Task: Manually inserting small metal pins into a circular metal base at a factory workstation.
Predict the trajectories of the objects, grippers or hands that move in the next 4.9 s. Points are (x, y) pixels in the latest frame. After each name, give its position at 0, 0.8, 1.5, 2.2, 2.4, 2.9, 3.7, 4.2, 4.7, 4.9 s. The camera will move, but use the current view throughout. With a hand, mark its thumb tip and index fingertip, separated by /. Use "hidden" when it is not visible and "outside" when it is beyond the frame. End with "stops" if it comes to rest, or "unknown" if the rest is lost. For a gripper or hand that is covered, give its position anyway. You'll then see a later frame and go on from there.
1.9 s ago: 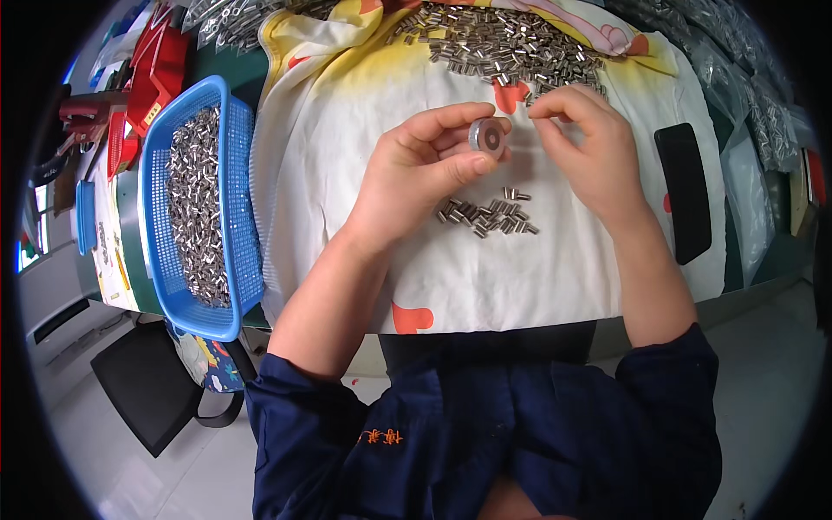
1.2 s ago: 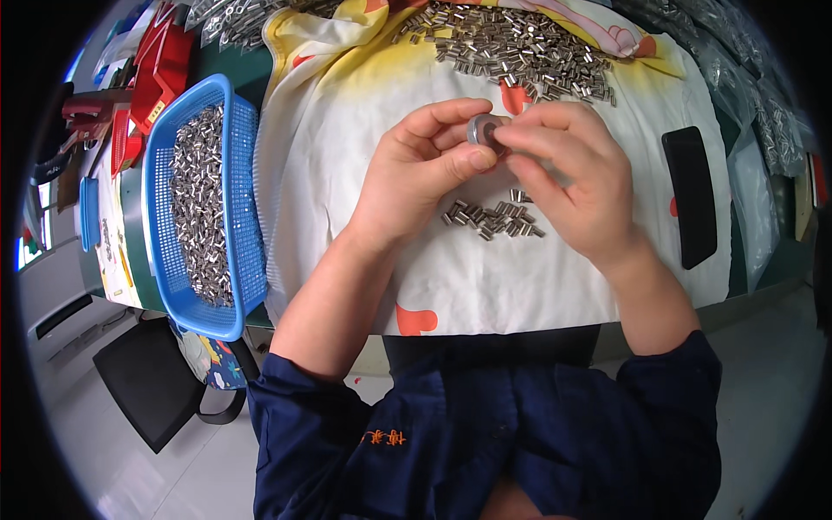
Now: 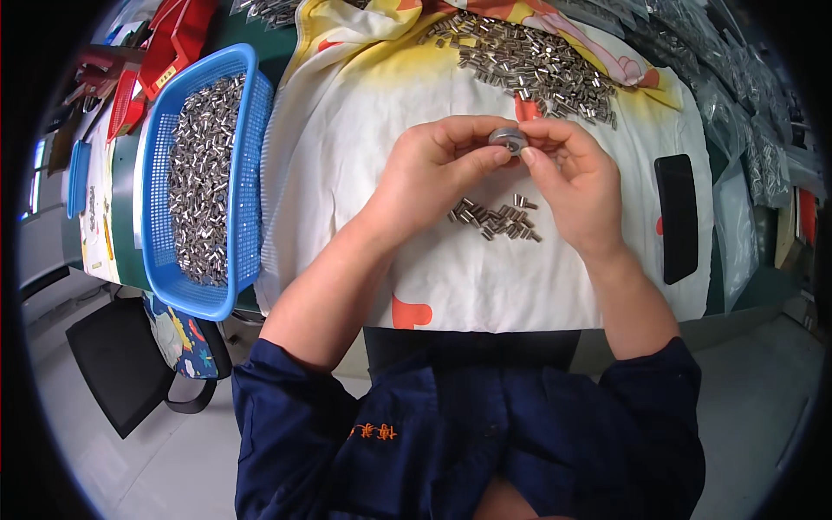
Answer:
round metal disc with center hole: (508, 139) (547, 161) (647, 254) (624, 228) (617, 218) (625, 213) (638, 221) (576, 177) (473, 128) (473, 125)
clear plastic bag: hidden hidden hidden hidden hidden hidden (745, 145) (745, 145) (723, 109) (742, 101)
small metal pin: (516, 149) (557, 179) hidden hidden hidden hidden hidden hidden hidden hidden
left hand: (504, 153)/(510, 130) (547, 172)/(548, 156) (639, 267)/(643, 247) (632, 227)/(631, 219) (615, 225)/(617, 207) (620, 235)/(637, 214) (636, 235)/(637, 206) (568, 189)/(572, 139) (455, 119)/(471, 97) (456, 117)/(472, 95)
right hand: (527, 152)/(527, 128) (567, 176)/(561, 145) (658, 264)/(662, 246) (647, 223)/(626, 202) (638, 218)/(619, 199) (635, 214)/(620, 198) (641, 222)/(635, 212) (721, 118)/(723, 110) (712, 124)/(713, 108) (762, 110)/(763, 104)

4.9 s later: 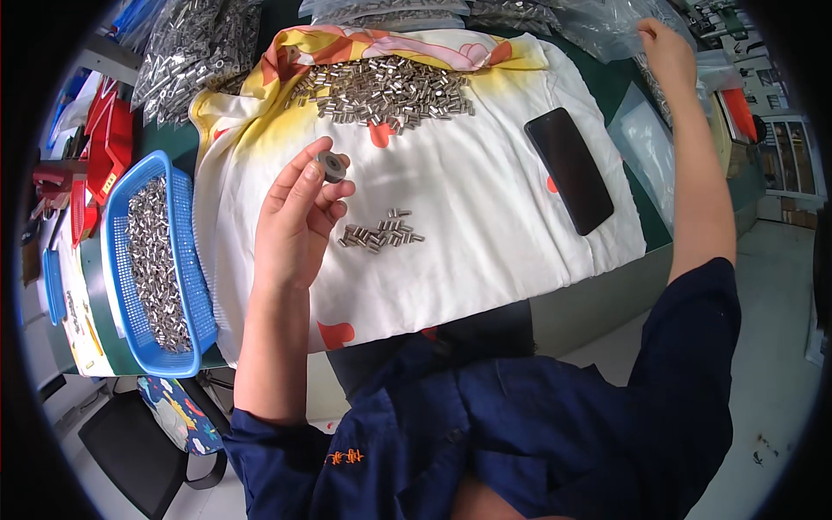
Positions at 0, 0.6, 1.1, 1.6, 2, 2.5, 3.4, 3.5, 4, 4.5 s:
round metal disc with center hole: (330, 166) (405, 198) (383, 167) (378, 162) (381, 164) (388, 184) (373, 162) (374, 163) (381, 169) (388, 180)
clear plastic bag: (611, 29) (601, 52) stops
small metal pin: hidden hidden (404, 135) (386, 162) (383, 163) hidden hidden hidden hidden hidden
small metal pin: hidden hidden hidden hidden hidden hidden (379, 162) (379, 163) (370, 177) hidden
left hand: (310, 168)/(326, 142) (407, 212)/(413, 184) (383, 183)/(388, 150) (379, 180)/(376, 144) (381, 183)/(376, 149) (385, 199)/(387, 166) (373, 178)/(370, 146) (373, 178)/(372, 146) (381, 183)/(379, 153) (384, 200)/(388, 168)
right hand: (642, 28)/(643, 22) (427, 126)/(420, 113) (419, 139)/(417, 135) (397, 160)/(390, 151) (398, 163)/(390, 151) (410, 138)/(405, 131) (391, 165)/(387, 159) (390, 167)/(387, 159) (396, 172)/(394, 161) (409, 130)/(406, 127)

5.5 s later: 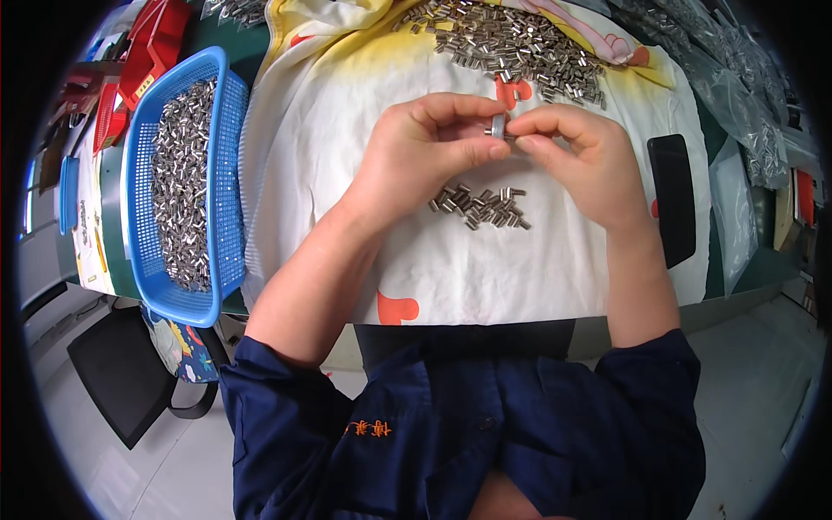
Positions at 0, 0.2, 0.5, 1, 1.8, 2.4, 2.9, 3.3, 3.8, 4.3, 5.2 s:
round metal disc with center hole: (499, 126) (507, 144) (505, 140) (497, 122) (494, 146) (495, 139) (504, 182) (503, 174) (495, 117) (490, 122) (513, 161)
small metal pin: hidden hidden hidden (505, 128) (500, 151) (502, 145) hidden hidden hidden hidden hidden
small metal pin: hidden hidden hidden hidden hidden hidden hidden hidden (507, 122) (498, 124) (496, 160)
left hand: (500, 147)/(496, 111) (501, 164)/(503, 129) (501, 164)/(505, 131) (495, 142)/(494, 106) (489, 155)/(495, 125) (493, 153)/(496, 123) (497, 196)/(508, 162) (498, 195)/(512, 162) (493, 138)/(495, 97) (491, 142)/(486, 107) (506, 183)/(512, 146)
right hand: (523, 136)/(527, 127) (525, 129)/(523, 117) (521, 102)/(524, 98) (519, 135)/(520, 124) (544, 152)/(545, 109) (649, 190)/(695, 165) (600, 120)/(622, 97) (598, 105)/(598, 100) (518, 117)/(510, 104) (515, 132)/(516, 127) (554, 91)/(555, 84)

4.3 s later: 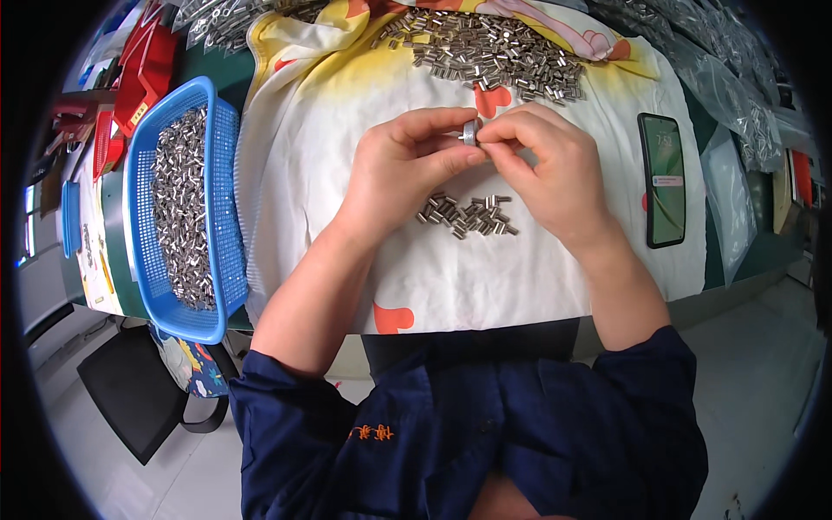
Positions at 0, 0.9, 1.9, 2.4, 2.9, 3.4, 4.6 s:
round metal disc with center hole: (472, 133) (496, 169) (478, 137) (487, 151) (485, 149) (478, 135) (484, 151)
small metal pin: (478, 135) (479, 169) hidden hidden hidden hidden hidden
small metal pin: hidden (534, 88) (486, 141) (470, 156) hidden hidden hidden
small metal pin: hidden hidden hidden hidden (524, 98) (488, 142) hidden
left hand: (473, 152)/(467, 117) (490, 192)/(495, 154) (478, 157)/(477, 120) (488, 172)/(487, 138) (488, 171)/(489, 137) (478, 155)/(478, 116) (487, 172)/(489, 138)
right hand: (496, 141)/(496, 136) (535, 95)/(536, 88) (498, 146)/(497, 138) (518, 124)/(516, 112) (536, 105)/(537, 102) (499, 144)/(500, 133) (523, 109)/(521, 100)

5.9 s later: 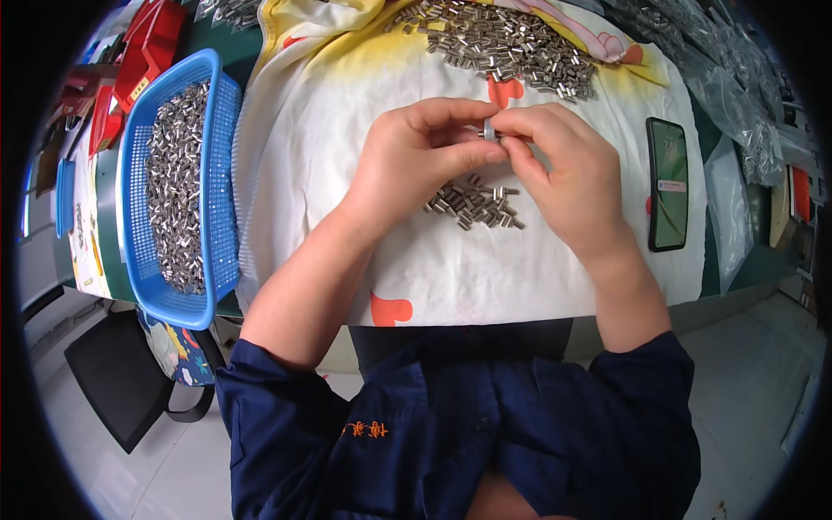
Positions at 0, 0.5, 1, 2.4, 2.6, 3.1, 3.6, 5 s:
round metal disc with center hole: (490, 130) (496, 150) (401, 67) (410, 121) stops
white cloth with hearts and yellow border: (469, 177) (469, 177) (469, 177) (469, 177) (407, 194) (360, 272) (368, 284) (399, 244)
left hand: (489, 148)/(488, 114) (493, 170)/(501, 132) (342, 63)/(408, 42) (300, 331)/(287, 312) (331, 291)/(326, 270) (279, 408)/(320, 332) (309, 344)/(337, 309) (290, 370)/(308, 326)
right hand: (509, 138)/(506, 123) (506, 146)/(517, 128) (556, 90)/(537, 97) (505, 300)/(473, 283) (375, 368)/(353, 352) (323, 349)/(305, 340) (328, 415)/(289, 391) (310, 409)/(269, 351)

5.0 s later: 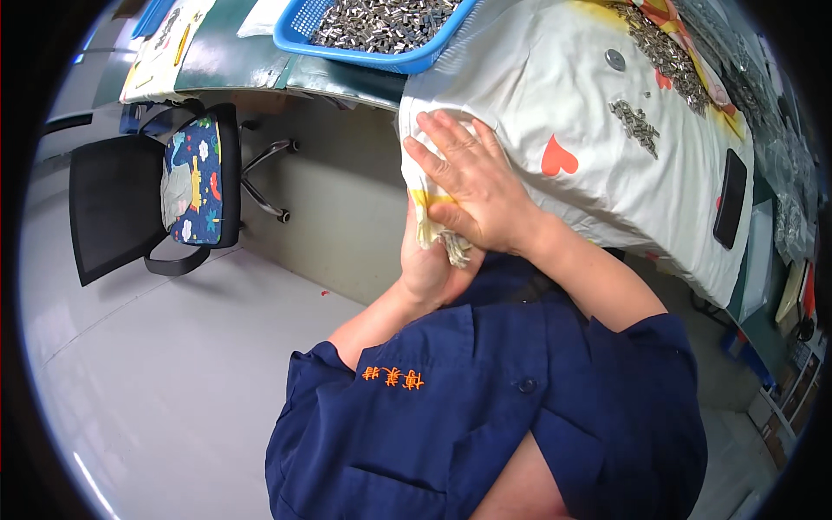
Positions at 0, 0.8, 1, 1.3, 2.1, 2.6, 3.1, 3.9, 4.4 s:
round metal disc with center hole: (615, 60) (615, 60) (615, 60) (626, 64) (652, 76) (652, 89) (648, 112) (658, 84) (653, 82)
white cloth with hearts and yellow border: (602, 110) (628, 107) stops
left hand: (412, 184)/(453, 154) (334, 182)/(347, 198) (528, 100)/(522, 100) (606, 73)/(615, 68) (646, 78)/(651, 68) (648, 97)/(652, 86) (634, 118)/(647, 110) (654, 96)/(659, 84) (650, 90)/(649, 75)
right hand: (426, 226)/(406, 150) (688, 206)/(681, 159) (671, 213)/(679, 186) (649, 109)/(640, 97) (660, 86)/(663, 80) (659, 99)/(668, 94) (662, 89)/(662, 83) (669, 98)/(667, 91) (665, 94)/(669, 89)

